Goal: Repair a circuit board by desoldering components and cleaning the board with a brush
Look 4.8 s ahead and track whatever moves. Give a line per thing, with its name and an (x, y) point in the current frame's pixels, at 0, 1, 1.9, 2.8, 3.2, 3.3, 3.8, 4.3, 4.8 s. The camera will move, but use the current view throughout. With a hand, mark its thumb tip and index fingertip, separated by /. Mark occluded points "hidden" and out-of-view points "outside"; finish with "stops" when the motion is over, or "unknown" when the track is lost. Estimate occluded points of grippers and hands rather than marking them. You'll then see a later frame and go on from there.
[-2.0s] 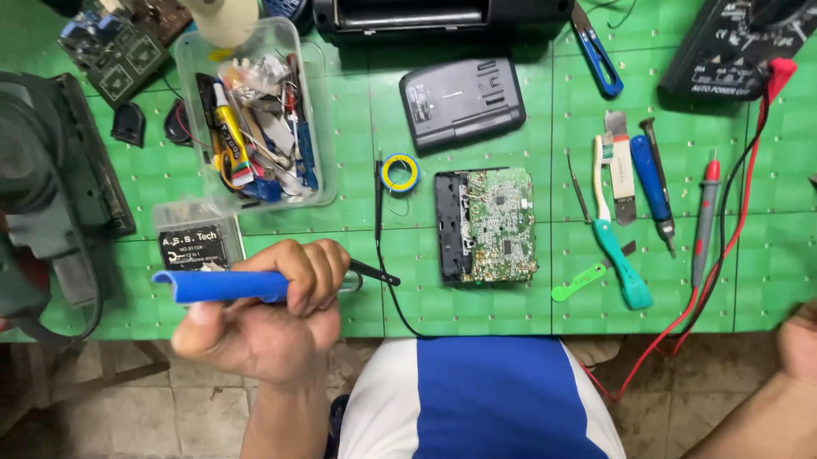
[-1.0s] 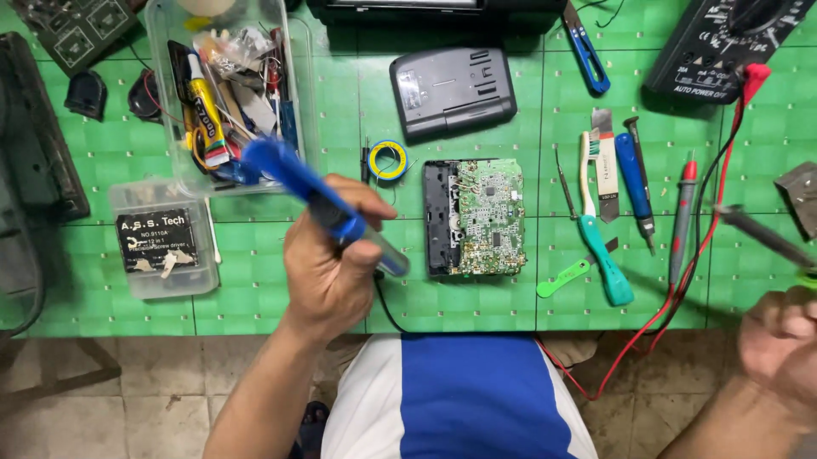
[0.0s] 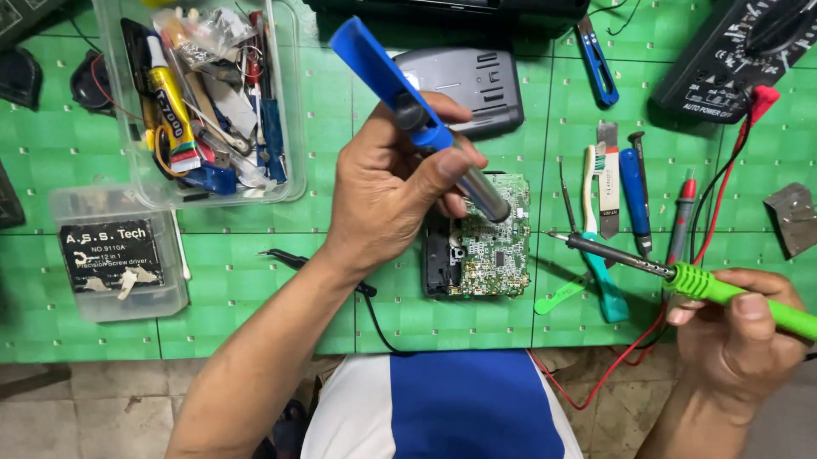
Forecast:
blue desoldering pump: (428, 130) (439, 132) (438, 136) (440, 138) (439, 138) (440, 138) (442, 140) stops
green-handled soldering iron: (687, 280) (682, 271) (692, 270) (676, 273) stops
left hand: (463, 155)/(461, 119) (464, 150)/(464, 131) (464, 151)/(469, 132) (465, 150)/(470, 139) (466, 151)/(471, 140) (467, 151)/(472, 140) stops
right hand: (741, 300)/(722, 284) (748, 277)/(718, 275) (763, 266)/(723, 271) (733, 280)/(714, 279) stops

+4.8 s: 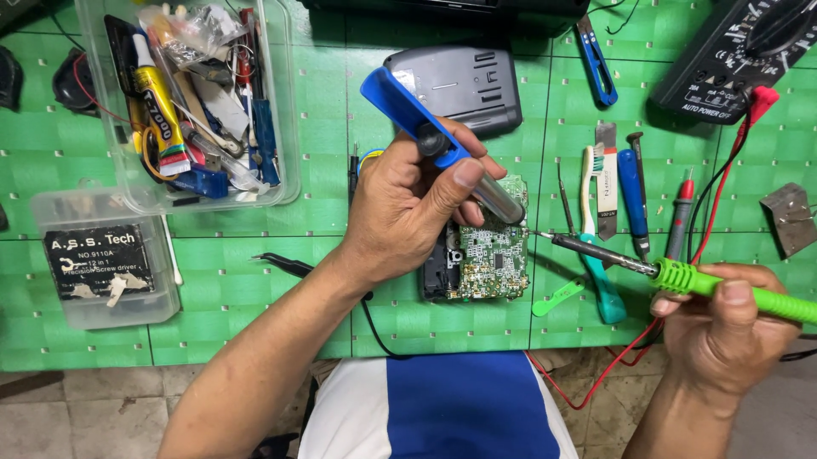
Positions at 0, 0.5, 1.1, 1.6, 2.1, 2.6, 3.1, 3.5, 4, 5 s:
blue desoldering pump: (447, 152) (454, 158) (455, 164) (365, 140) (566, 233) (573, 232) (571, 242) (566, 249) (545, 248) (499, 227)
green-handled soldering iron: (671, 275) (667, 274) (673, 276) (741, 277) (768, 284) (744, 282) (733, 282) stops
green circuit board: (492, 240) (492, 240) (507, 242) (521, 214) (521, 214) (523, 205) (538, 221) (530, 227) (510, 224) (485, 227)
left hand: (474, 167)/(478, 151) (482, 174)/(486, 158) (486, 177)/(487, 162) (421, 160)/(419, 155) (572, 295)/(595, 165) (536, 262)/(605, 173) (544, 300)/(616, 161) (471, 271)/(627, 181) (447, 264)/(598, 180) (490, 318)/(539, 150)
right hand: (731, 284)/(709, 279) (730, 284)/(706, 278) (733, 286)/(712, 282) (803, 293)/(770, 284) outside/(790, 289) (777, 308)/(755, 310) (764, 303)/(745, 309) (768, 309)/(742, 315) (770, 312)/(741, 319) (775, 308)/(750, 307)

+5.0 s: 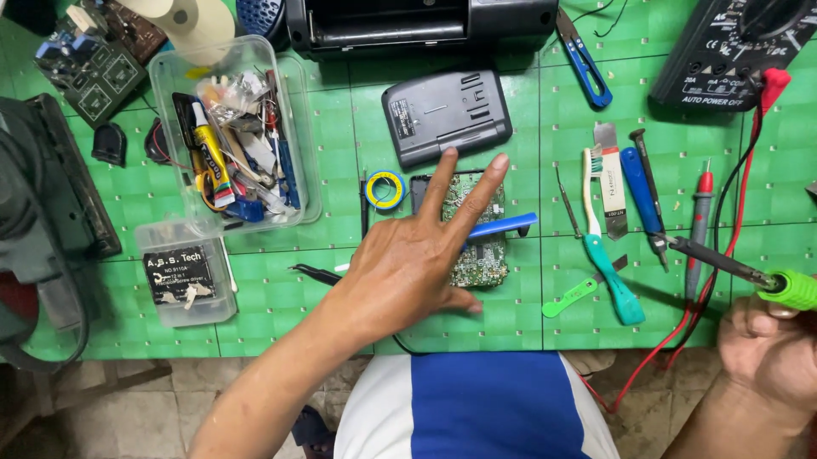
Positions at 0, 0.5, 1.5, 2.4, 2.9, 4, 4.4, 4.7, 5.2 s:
blue desoldering pump: (475, 232) (383, 185) (402, 170) (411, 173) (413, 174) (421, 182) (424, 185) (425, 186) (378, 186)
green-handled soldering iron: (779, 284) (726, 281) (646, 270) (639, 269) (639, 268) (638, 269) (638, 270) (638, 270) (652, 273)
left hand: (479, 315)/(497, 162) (410, 195)/(425, 148) (414, 180)/(421, 162) (422, 180)/(431, 166) (426, 181)/(432, 168) (435, 189)/(441, 176) (440, 193)/(442, 176) (441, 194)/(444, 177) (390, 193)/(402, 171)
right hand: outside/(802, 305) (797, 296)/(767, 287) (696, 276)/(679, 273) (687, 274)/(672, 269) (687, 275)/(671, 269) (684, 275)/(669, 269) (683, 276)/(669, 270) (684, 276)/(669, 270) (701, 279)/(682, 274)

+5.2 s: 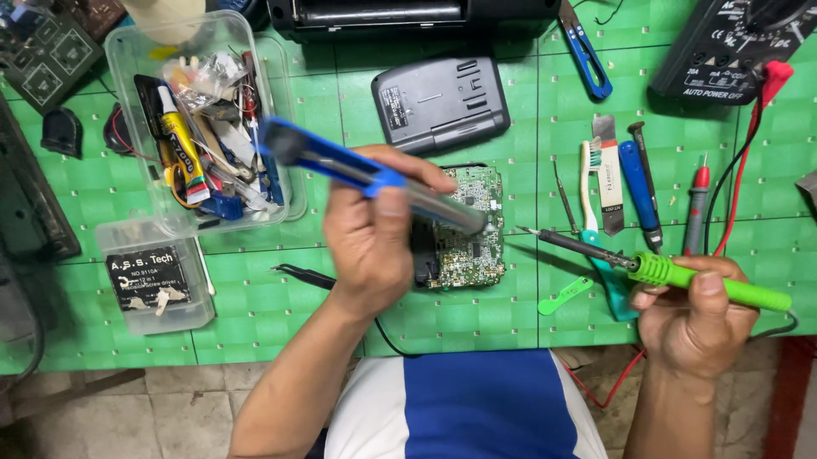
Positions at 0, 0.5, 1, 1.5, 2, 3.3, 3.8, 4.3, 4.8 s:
blue desoldering pump: (379, 182) (207, 226) (345, 190) (429, 169) (441, 175) (262, 208) (151, 166) (271, 112) (426, 122)
green-handled soldering iron: (651, 269) (659, 269) (643, 268) (638, 267) (637, 265) (667, 266) (674, 262) (662, 259) (643, 261)
left hand: (394, 190)/(405, 166) (119, 276)/(265, 246) (347, 201)/(376, 184) (457, 187)/(462, 163) (466, 188)/(472, 169) (166, 292)/(324, 219) (145, 177)/(172, 156) (310, 123)/(306, 67) (460, 135)/(463, 94)
right hand: (702, 275)/(681, 270) (713, 275)/(691, 268) (692, 276)/(675, 268) (685, 274)/(668, 265) (683, 275)/(667, 263) (725, 273)/(697, 266) (730, 272)/(706, 268) (716, 265)/(692, 264) (692, 266)/(674, 261)

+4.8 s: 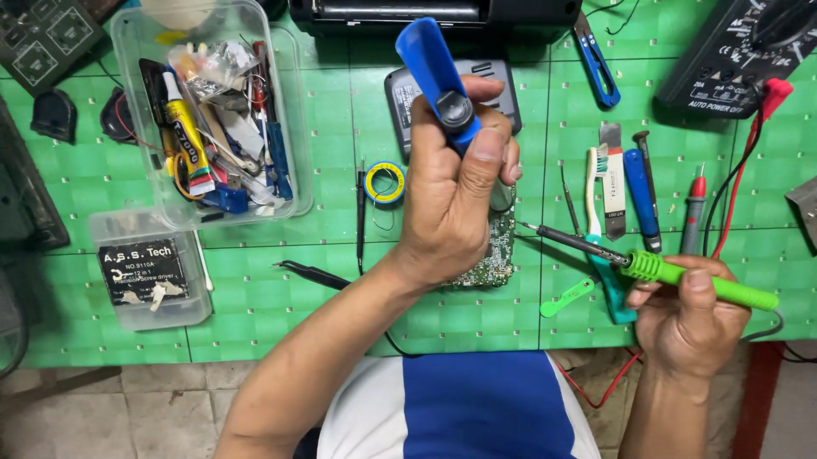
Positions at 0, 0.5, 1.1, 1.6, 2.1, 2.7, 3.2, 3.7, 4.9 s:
blue desoldering pump: (457, 121) (472, 130) (477, 132) (476, 132) (481, 135) (483, 146) (268, 177) (195, 137) (448, 226)
green-handled soldering iron: (645, 266) (641, 263) (642, 264) (641, 262) (639, 263) (639, 262) (668, 264) (668, 264) (653, 280)
left hand: (492, 136)/(494, 95) (503, 141)/(505, 106) (508, 144)/(510, 109) (507, 145)/(509, 110) (513, 149)/(514, 112) (514, 160)/(516, 127) (158, 271)/(347, 194) (232, 152)/(212, 105) (485, 299)/(468, 158)
right hand: (693, 272)/(674, 268) (690, 270)/(671, 266) (690, 269)/(671, 266) (689, 267)/(671, 266) (689, 268)/(669, 264) (688, 265)/(666, 265) (724, 269)/(692, 265) (724, 273)/(697, 268) (694, 294)/(679, 277)

